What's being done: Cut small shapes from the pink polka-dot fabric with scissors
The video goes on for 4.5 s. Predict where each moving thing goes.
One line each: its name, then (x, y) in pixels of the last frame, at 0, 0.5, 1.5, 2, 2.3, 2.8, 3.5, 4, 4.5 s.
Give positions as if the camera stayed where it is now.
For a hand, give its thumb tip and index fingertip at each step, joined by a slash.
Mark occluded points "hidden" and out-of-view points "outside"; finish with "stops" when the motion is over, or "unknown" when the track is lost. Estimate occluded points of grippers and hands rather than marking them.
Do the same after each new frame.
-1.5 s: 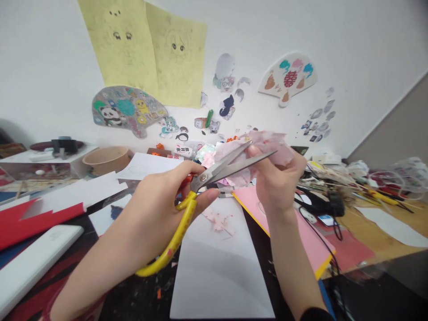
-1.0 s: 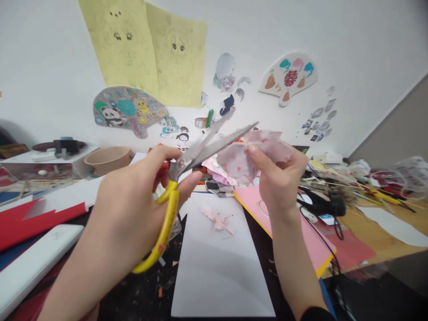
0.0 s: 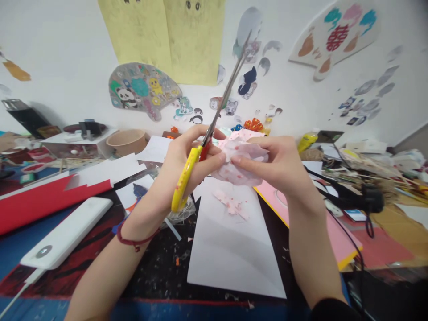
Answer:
yellow and red handled scissors: (204, 143) (202, 141) (222, 152) (225, 158) (227, 155) (225, 154) (219, 146) (222, 151) (223, 150)
pink polka-dot fabric: (241, 162) (235, 167) (289, 126) (303, 119) (291, 125) (291, 126) (272, 140) (278, 132) (269, 138)
left hand: (228, 158)/(223, 143) (226, 159)/(219, 137) (233, 169)/(223, 142) (237, 175)/(226, 149) (241, 171)/(228, 147) (240, 167)/(226, 147) (231, 156)/(218, 140) (236, 163)/(220, 141) (236, 160)/(223, 144)
right hand: (232, 160)/(248, 169) (225, 161)/(242, 169) (281, 113)/(284, 133) (302, 109)/(302, 126) (287, 118)/(287, 127) (278, 125)/(283, 141) (266, 132)/(274, 153) (270, 132)/(275, 149) (260, 140)/(271, 160)

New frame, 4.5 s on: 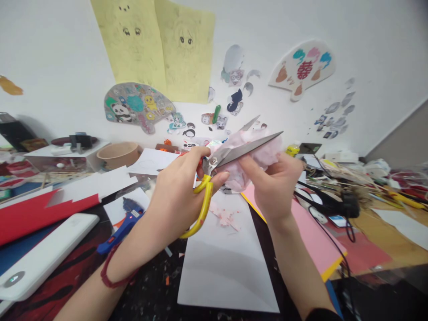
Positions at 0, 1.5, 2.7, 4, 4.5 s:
yellow and red handled scissors: (211, 164) (211, 167) (212, 169) stops
pink polka-dot fabric: (249, 153) (253, 155) (256, 155) (250, 167) (249, 165)
left hand: (223, 172)/(211, 158) (224, 178)/(215, 166) (222, 181)/(215, 169) (227, 186)/(209, 183) (221, 191)/(213, 169)
right hand: (241, 156)/(251, 172) (243, 155)/(250, 168) (247, 153)/(252, 168) (247, 164)/(253, 167) (246, 161)/(248, 162)

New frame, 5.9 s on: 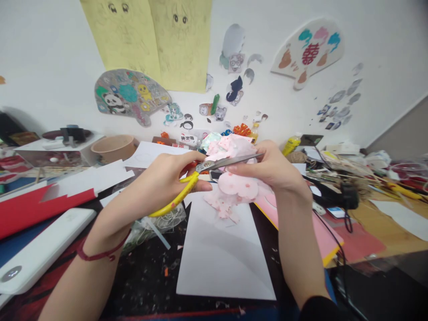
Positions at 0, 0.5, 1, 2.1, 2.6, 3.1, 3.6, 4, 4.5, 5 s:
yellow and red handled scissors: (203, 167) (200, 163) (199, 152) (201, 159) (203, 159) (204, 159) (206, 160) stops
pink polka-dot fabric: (239, 177) (241, 162) (242, 144) (242, 163) (239, 164) (237, 161) (235, 159) (236, 160) (236, 162) (235, 164)
left hand: (215, 183)/(206, 166) (212, 178)/(203, 168) (210, 175)/(201, 147) (211, 174)/(204, 163) (215, 178)/(205, 151) (215, 174)/(205, 155) (217, 174)/(208, 152) (217, 174)/(208, 161) (221, 179)/(205, 147) (224, 176)/(205, 149)
right hand: (227, 170)/(224, 165) (232, 161)/(236, 164) (238, 145)/(255, 162) (234, 157)/(244, 165) (228, 159)/(229, 162) (229, 156)/(234, 162) (227, 154)/(229, 162) (227, 155)/(235, 165) (229, 155)/(225, 155) (223, 158)/(226, 164)

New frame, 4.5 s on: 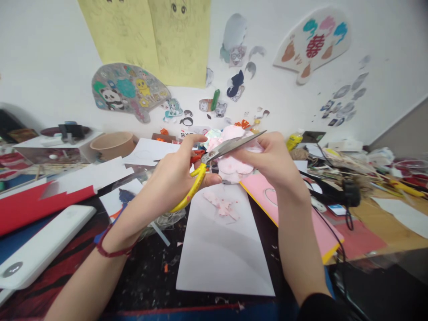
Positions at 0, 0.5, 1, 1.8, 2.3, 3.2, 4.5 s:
yellow and red handled scissors: (207, 158) (207, 157) (208, 157) (186, 140) (185, 140) (191, 142) (179, 139)
pink polka-dot fabric: (236, 159) (235, 161) (235, 159) (213, 154) (210, 160) (217, 159) (212, 161)
left hand: (221, 176)/(205, 143) (224, 173)/(205, 146) (222, 170)/(205, 150) (211, 151)/(191, 131) (211, 152)/(189, 129) (212, 155)/(190, 131) (211, 149)/(182, 128)
right hand: (229, 152)/(225, 151) (223, 154)/(226, 161) (222, 155)/(229, 162) (213, 146)/(213, 148) (213, 144)/(213, 146) (240, 124)/(237, 144) (214, 150)/(218, 155)

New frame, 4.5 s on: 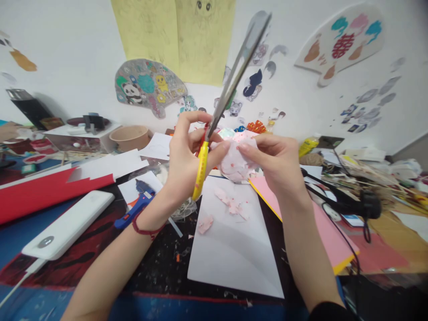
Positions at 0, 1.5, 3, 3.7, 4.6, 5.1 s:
yellow and red handled scissors: (209, 134) (244, 158) (246, 157) (247, 157) (251, 165) (244, 157)
pink polka-dot fabric: (237, 158) (266, 138) (262, 139) (265, 137) (284, 151) (284, 151)
left hand: (240, 145)/(212, 123) (255, 168)/(243, 143) (258, 168)/(243, 150) (252, 169)/(243, 150) (259, 176)/(246, 161) (260, 170)/(243, 147)
right hand: (240, 147)/(242, 152) (283, 126)/(281, 132) (280, 135)/(275, 139) (285, 136)/(281, 133) (300, 144)/(311, 141) (287, 135)/(289, 140)

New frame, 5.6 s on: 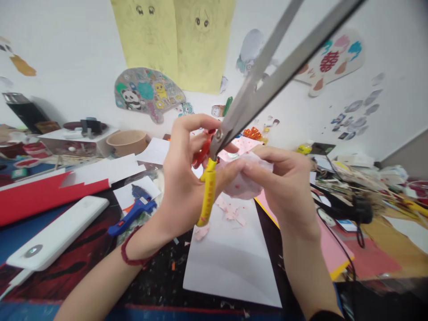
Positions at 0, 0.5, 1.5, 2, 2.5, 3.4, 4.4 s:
yellow and red handled scissors: (218, 140) (185, 130) (193, 130) (198, 134) (189, 130) (194, 131) (205, 142)
pink polka-dot fabric: (243, 175) (234, 165) (229, 146) (227, 154) (225, 151) (230, 147) (240, 156)
left hand: (250, 163)/(222, 131) (221, 133)/(194, 121) (222, 145)/(201, 128) (222, 153)/(204, 132) (219, 141)/(198, 127) (225, 150)/(201, 130) (239, 153)/(211, 135)
right hand: (239, 162)/(242, 168) (237, 154)/(239, 155) (233, 150)/(234, 146) (238, 147)/(239, 153) (237, 147)/(237, 152) (246, 148)/(247, 153) (231, 154)/(232, 158)

